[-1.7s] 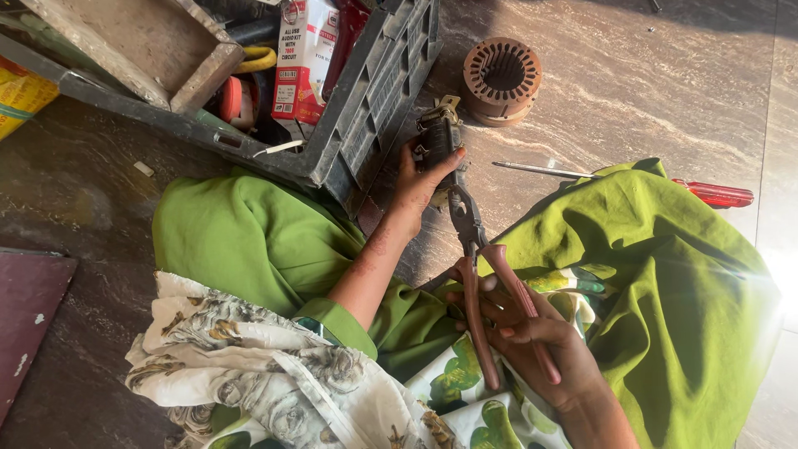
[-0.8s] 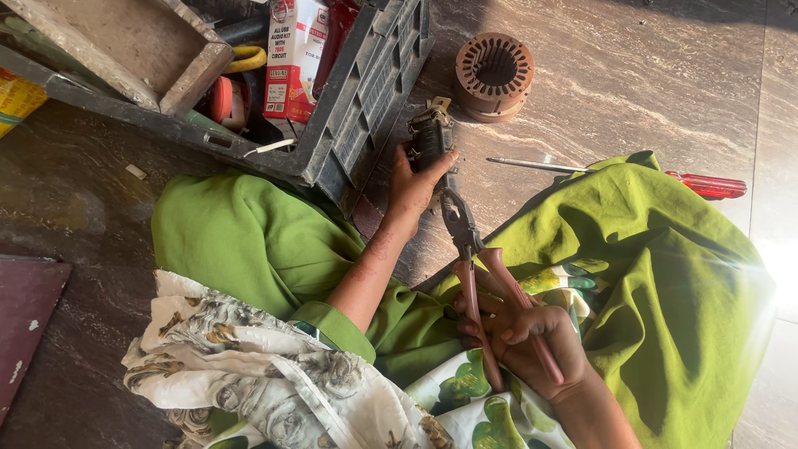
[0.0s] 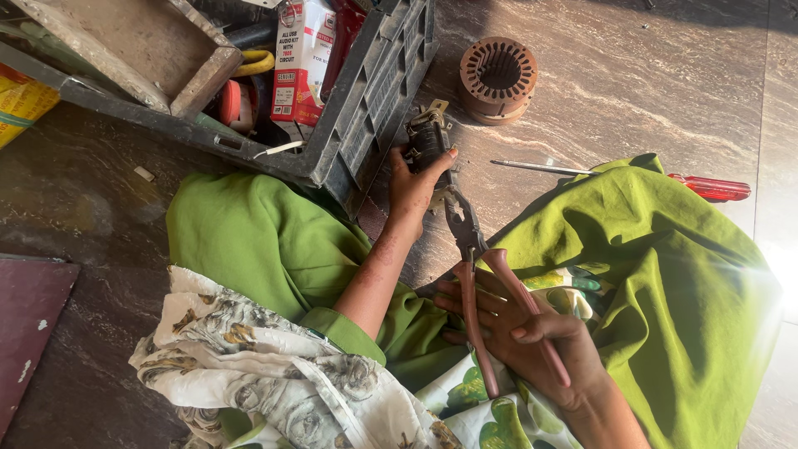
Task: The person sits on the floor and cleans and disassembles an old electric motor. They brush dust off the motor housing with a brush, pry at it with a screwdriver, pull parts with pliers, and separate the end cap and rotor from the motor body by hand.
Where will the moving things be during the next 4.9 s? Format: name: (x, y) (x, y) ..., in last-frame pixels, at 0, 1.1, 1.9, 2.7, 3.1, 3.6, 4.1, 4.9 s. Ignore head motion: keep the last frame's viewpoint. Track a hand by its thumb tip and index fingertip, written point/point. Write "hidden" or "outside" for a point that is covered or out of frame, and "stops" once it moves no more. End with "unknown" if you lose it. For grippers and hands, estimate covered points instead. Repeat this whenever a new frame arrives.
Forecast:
pliers with pink-orange handles: (483, 267) (488, 267) (492, 271) (487, 284) (490, 279) (504, 278) (502, 278) (492, 273)
black cylindrical motor part: (429, 146) (437, 144) (440, 143) (440, 141) (447, 138) (460, 157) (444, 154) (427, 156)
left hand: (453, 156)/(417, 144) (456, 157)/(428, 143) (464, 163)/(431, 139) (467, 168)/(424, 140) (469, 161)/(432, 135) (426, 137)/(433, 155) (424, 131)/(444, 145) (411, 137)/(424, 141)
right hand: (529, 338)/(473, 258) (549, 349)/(469, 268) (540, 343)/(475, 273) (503, 350)/(468, 295) (526, 349)/(469, 287) (554, 353)/(474, 289) (563, 352)/(472, 291) (497, 338)/(495, 271)

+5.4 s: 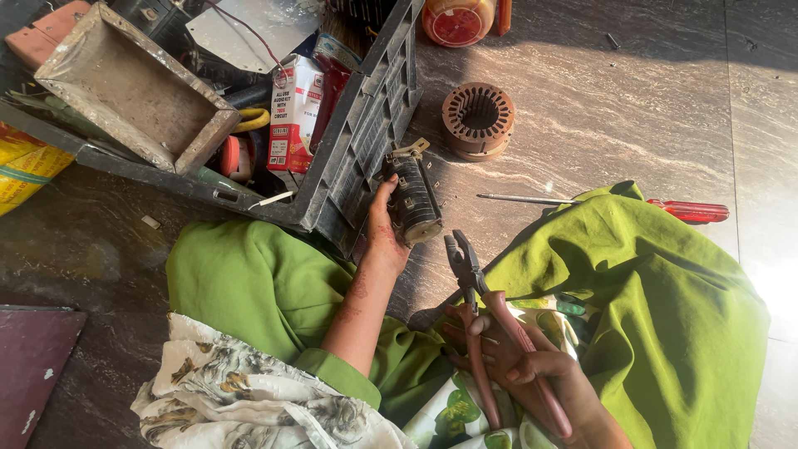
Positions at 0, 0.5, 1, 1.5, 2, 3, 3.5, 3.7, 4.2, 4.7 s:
pliers with pink-orange handles: (483, 306) (482, 305) (498, 313) (495, 313) (501, 308) (483, 316) (491, 302) (505, 296) (505, 300) (495, 297)
black cylindrical motor part: (414, 196) (423, 195) (433, 201) (437, 199) (451, 198) (462, 207) (456, 203) (443, 203) stops
left hand: (393, 177)/(413, 183) (408, 177)/(424, 184) (425, 184)/(433, 195) (412, 177)/(427, 194) (404, 186)/(423, 200) (435, 182)/(442, 209) (421, 188)/(443, 207) (387, 173)/(410, 180) (423, 188)/(456, 201) (440, 191)/(455, 208)
right hand: (525, 376)/(474, 317) (536, 382)/(479, 325) (527, 334)/(498, 306) (501, 347)/(481, 312) (537, 340)/(508, 320) (508, 347)/(481, 321) (537, 339)/(508, 313) (548, 333)/(524, 311) (547, 340)/(519, 308) (541, 346)/(472, 290)

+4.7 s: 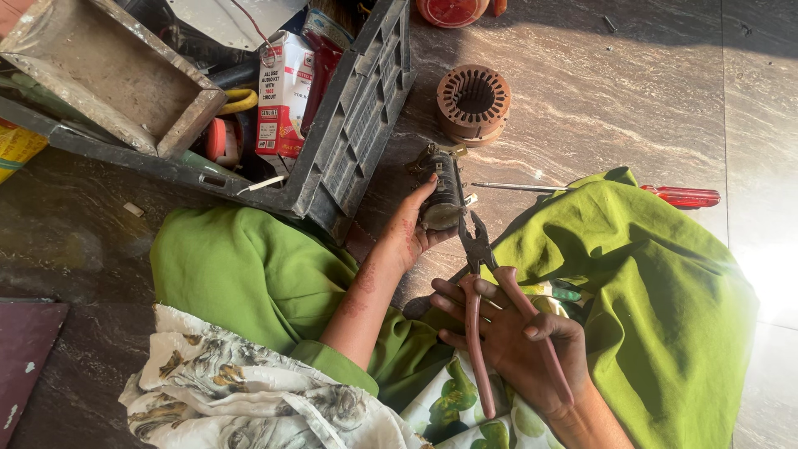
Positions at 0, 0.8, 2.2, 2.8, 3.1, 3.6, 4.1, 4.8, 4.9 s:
pliers with pink-orange handles: (490, 283) (491, 283) (476, 302) (482, 287) (509, 286) (493, 280) (520, 278) (511, 280) (508, 282)
black cylindrical motor part: (439, 188) (440, 188) (447, 194) (431, 184) (447, 196) (432, 187) (481, 207) stops
left hand: (434, 178)/(448, 194) (435, 177)/(450, 195) (426, 163)/(415, 166) (368, 164)/(414, 180) (417, 165)/(402, 156) (390, 156)/(401, 167) (429, 168)/(420, 183) (492, 216)/(462, 208) (491, 216)/(465, 209)
right hand: (536, 331)/(466, 276) (531, 330)/(487, 289) (521, 343)/(500, 333) (532, 333)/(505, 312) (556, 341)/(541, 327) (540, 335)/(520, 317) (562, 335)/(535, 308) (542, 332)/(523, 310) (538, 331)/(517, 306)

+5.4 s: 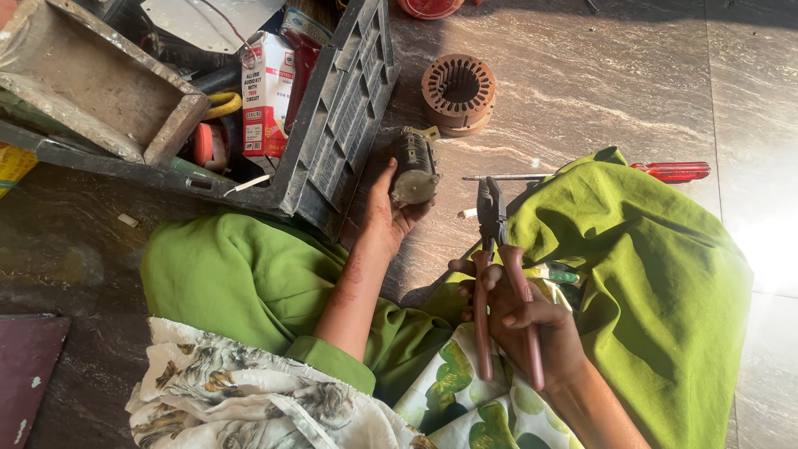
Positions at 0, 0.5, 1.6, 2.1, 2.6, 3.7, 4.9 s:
pliers with pink-orange handles: (499, 259) (471, 272) (473, 273) (475, 275) (505, 230) (492, 238) (498, 260)
left hand: (393, 152)/(423, 178) (391, 152)/(418, 176) (425, 171)/(430, 180) (428, 170)/(431, 186) (402, 155)/(423, 167) (403, 154)/(429, 171) (395, 156)/(417, 172)
right hand: (519, 327)/(489, 284) (518, 338)/(449, 287) (497, 296)/(462, 272) (479, 306)/(461, 286) (520, 277)/(504, 241) (539, 291)/(478, 240) (506, 307)/(488, 264)

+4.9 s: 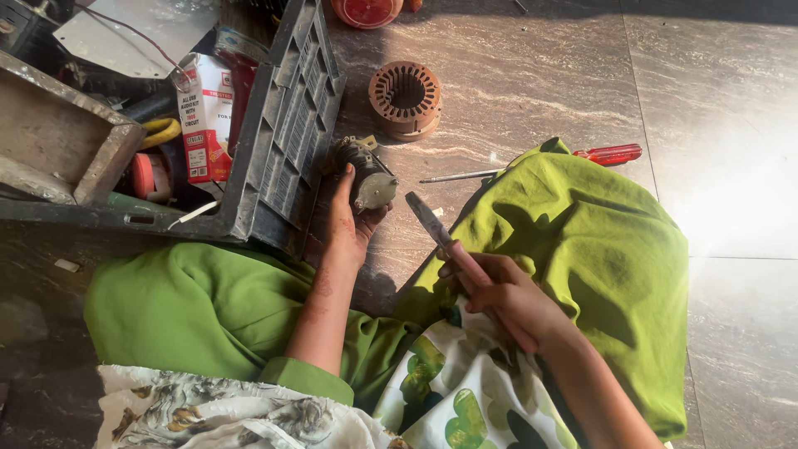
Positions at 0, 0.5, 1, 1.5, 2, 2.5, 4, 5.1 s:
pliers with pink-orange handles: (461, 257) (518, 163) (518, 151) stops
black cylindrical motor part: (367, 173) (381, 179) stops
left hand: (350, 166)/(375, 179) (364, 171)/(392, 187) (376, 177)/(396, 197) stops
right hand: (475, 301)/(453, 261) (494, 171)/(512, 156) (428, 189)/(434, 193) (420, 206)/(429, 188) (425, 204)/(425, 192) (421, 197)/(431, 197) (422, 206)/(414, 190) (422, 197)/(434, 170)

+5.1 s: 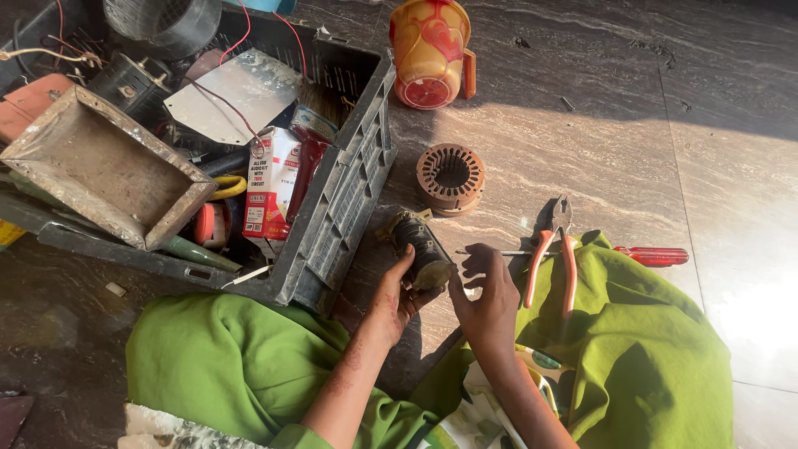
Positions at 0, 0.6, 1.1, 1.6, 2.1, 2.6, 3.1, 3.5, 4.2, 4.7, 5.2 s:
small white scrap piece: (468, 295) (468, 295) (468, 295) (468, 295) (468, 295) (468, 295) hidden hidden (613, 189) stops
left hand: (410, 247)/(425, 265) (414, 248)/(432, 265) (416, 246)/(434, 263) (419, 250)/(435, 267) (402, 243)/(426, 263) (398, 242)/(421, 255) (396, 241)/(420, 256) (400, 243)/(422, 261) (420, 255)/(423, 267) (411, 248)/(420, 263) (413, 247)/(421, 263)
right hand: (454, 275)/(469, 251) (454, 274)/(464, 259) (453, 275)/(469, 253) (461, 281)/(472, 261) (477, 299)/(486, 268) (470, 288)/(472, 265) (491, 311)/(486, 281) (574, 241)/(563, 237) (427, 297)/(431, 300) (426, 296)/(433, 288) (427, 284)/(430, 294)

